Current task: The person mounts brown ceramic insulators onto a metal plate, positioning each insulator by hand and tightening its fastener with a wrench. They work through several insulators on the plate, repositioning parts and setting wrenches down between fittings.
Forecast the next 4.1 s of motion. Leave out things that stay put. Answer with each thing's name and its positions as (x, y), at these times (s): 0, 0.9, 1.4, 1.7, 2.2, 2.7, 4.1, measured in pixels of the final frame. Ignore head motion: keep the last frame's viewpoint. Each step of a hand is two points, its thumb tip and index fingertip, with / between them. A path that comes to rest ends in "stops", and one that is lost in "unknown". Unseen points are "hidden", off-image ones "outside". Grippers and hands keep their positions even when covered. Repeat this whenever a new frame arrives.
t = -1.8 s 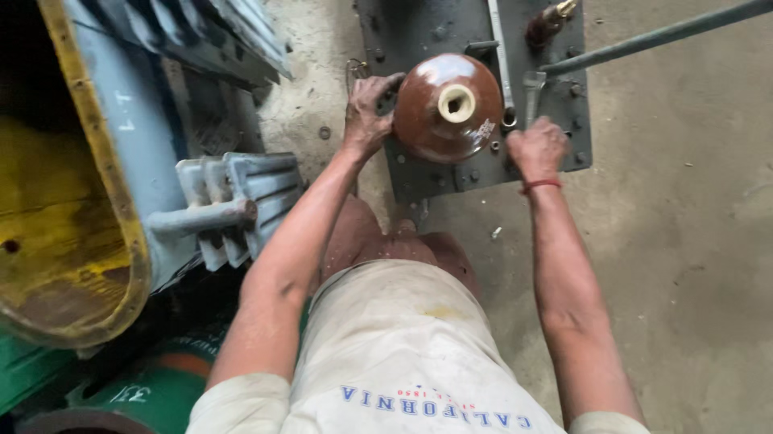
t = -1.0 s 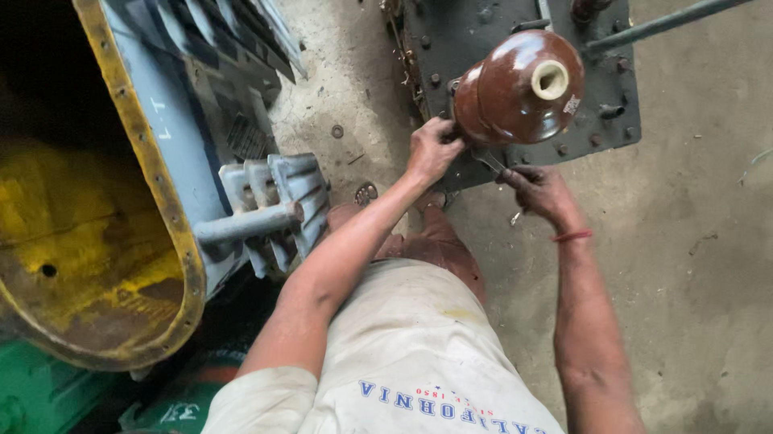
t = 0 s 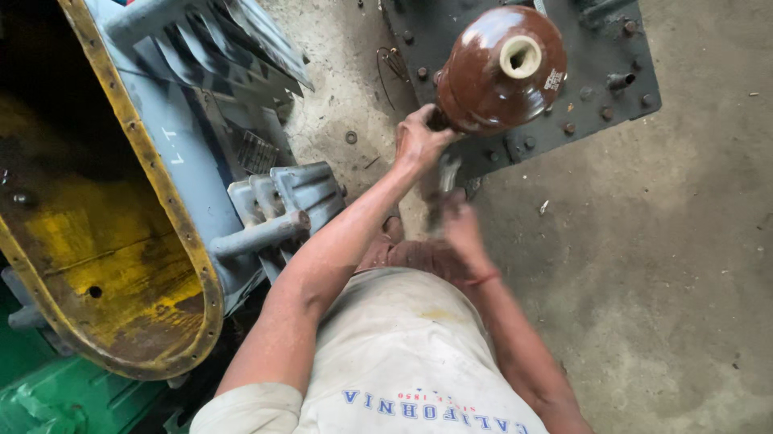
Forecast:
silver open-ended wrench: (444, 193) (474, 153) (498, 151) (507, 138) (495, 167) (502, 141) (502, 161)
left hand: (459, 131)/(447, 117) (471, 108)/(437, 85) (464, 115)/(437, 90) (460, 117)/(439, 98) (462, 121)/(434, 102) (462, 127)/(441, 101) (462, 134)/(439, 105)
right hand: (445, 195)/(437, 191) (462, 142)/(459, 139) (493, 152)/(495, 165) (496, 141)/(490, 131) (490, 164)/(486, 178) (505, 143)/(500, 133) (478, 155)/(476, 155)

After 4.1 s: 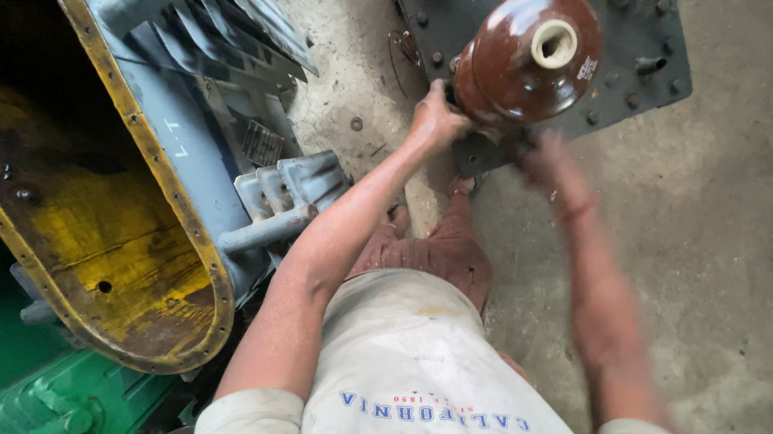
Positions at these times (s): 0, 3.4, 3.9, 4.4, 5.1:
silver open-ended wrench: (519, 149) (507, 164) (477, 185) (520, 149) (554, 181)
right hand: (493, 143)/(491, 142) (479, 151)/(480, 154) (445, 187)/(455, 187) (508, 150)/(515, 162) (557, 168)/(534, 174)

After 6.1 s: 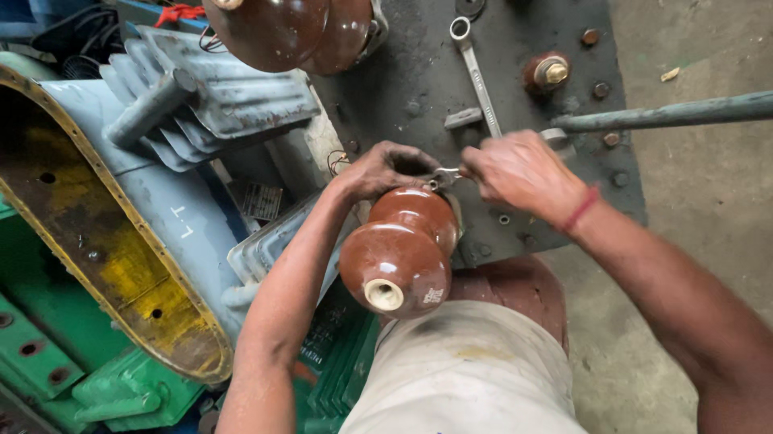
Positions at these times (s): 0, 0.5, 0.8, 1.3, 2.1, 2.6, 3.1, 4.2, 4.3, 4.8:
silver open-ended wrench: (498, 160) (495, 167) (477, 218) (499, 157) (495, 208) (465, 233) (445, 155) (330, 291) stops
left hand: (427, 188)/(437, 170) (425, 194)/(435, 174) (431, 189)/(441, 171) (431, 193)/(441, 173) (429, 185)/(437, 171) (429, 187)/(437, 170) (377, 137)/(396, 120) (341, 258)/(349, 249) stops
right hand: (476, 180)/(474, 171) (468, 181)/(476, 177) (467, 206)/(473, 207) (469, 183)/(469, 173) (492, 216)/(508, 226) (467, 228)/(473, 233) (456, 176)/(451, 159) (437, 190)/(426, 180) (443, 202)/(429, 188) (437, 196)/(431, 184)

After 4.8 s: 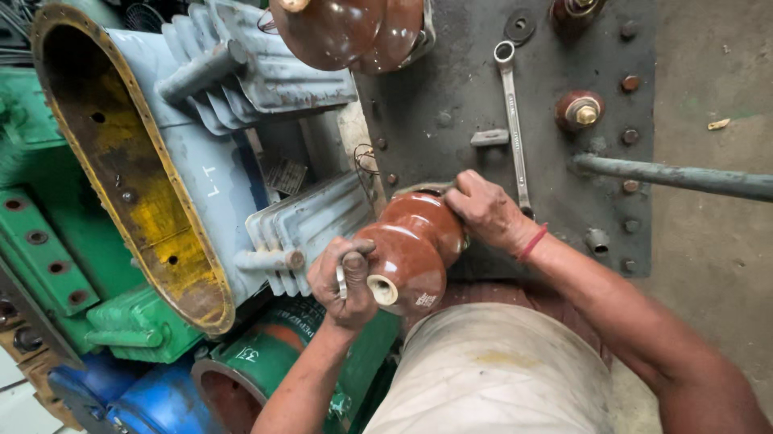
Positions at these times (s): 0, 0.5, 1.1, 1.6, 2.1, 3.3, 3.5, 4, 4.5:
silver open-ended wrench: (342, 277) (400, 170) (509, 179) (479, 237) (510, 199) (510, 226) (518, 172) (477, 233) (508, 183)
left hand: (358, 253)/(368, 248) (394, 151)/(445, 161) (441, 182)/(451, 176) (424, 168)/(435, 159) (400, 181)/(412, 181) stops
right hand: (457, 212)/(453, 200) (470, 188)/(462, 157) (490, 189)/(509, 181) (480, 228)/(484, 229) (482, 199)/(493, 194) (485, 219)/(496, 221) (487, 185)/(509, 184) (475, 215)/(482, 221) (469, 194)/(488, 195)

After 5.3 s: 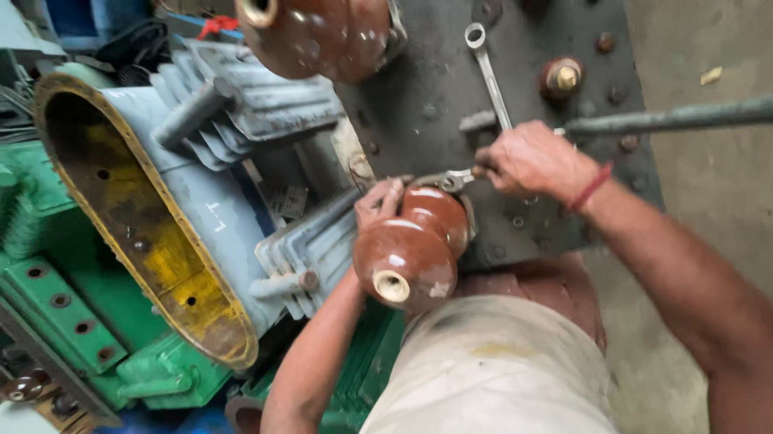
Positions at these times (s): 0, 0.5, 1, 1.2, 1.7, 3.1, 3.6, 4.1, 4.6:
silver open-ended wrench: (504, 160) (482, 222) (484, 127) (449, 126) (517, 188) (464, 129) (479, 234) (504, 184) (485, 239)
right hand: (482, 176)/(493, 171) (480, 208)/(489, 212) (476, 157)/(489, 153) (441, 158)/(465, 145) (500, 191)/(523, 193) (460, 154)/(485, 145) (486, 236)/(494, 241) (490, 189)/(516, 183) (482, 236)/(490, 237)

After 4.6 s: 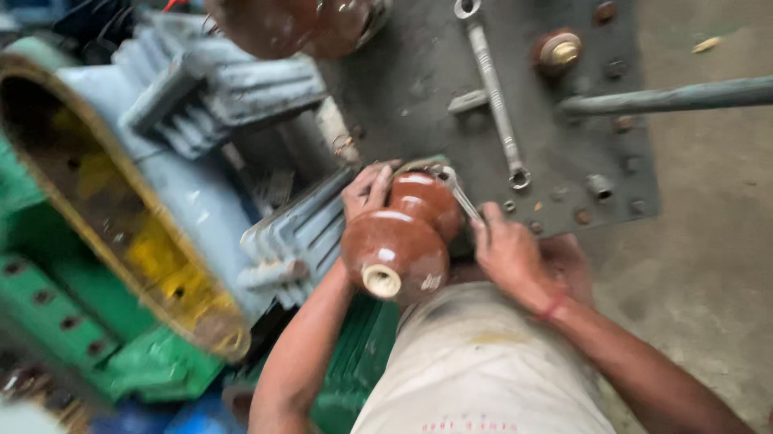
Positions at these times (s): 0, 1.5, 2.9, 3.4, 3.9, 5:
silver open-ended wrench: (477, 221) (449, 115) (483, 202) (489, 133) (465, 115) (492, 182)
small steel hex nut: (442, 174) (435, 172) (432, 172) (434, 169) (428, 167) (427, 167)
right hand: (474, 218)/(482, 218) (443, 140)/(456, 126) (473, 178)/(494, 153) (474, 146)/(486, 126) (450, 140)/(471, 129) (466, 168)/(486, 170)

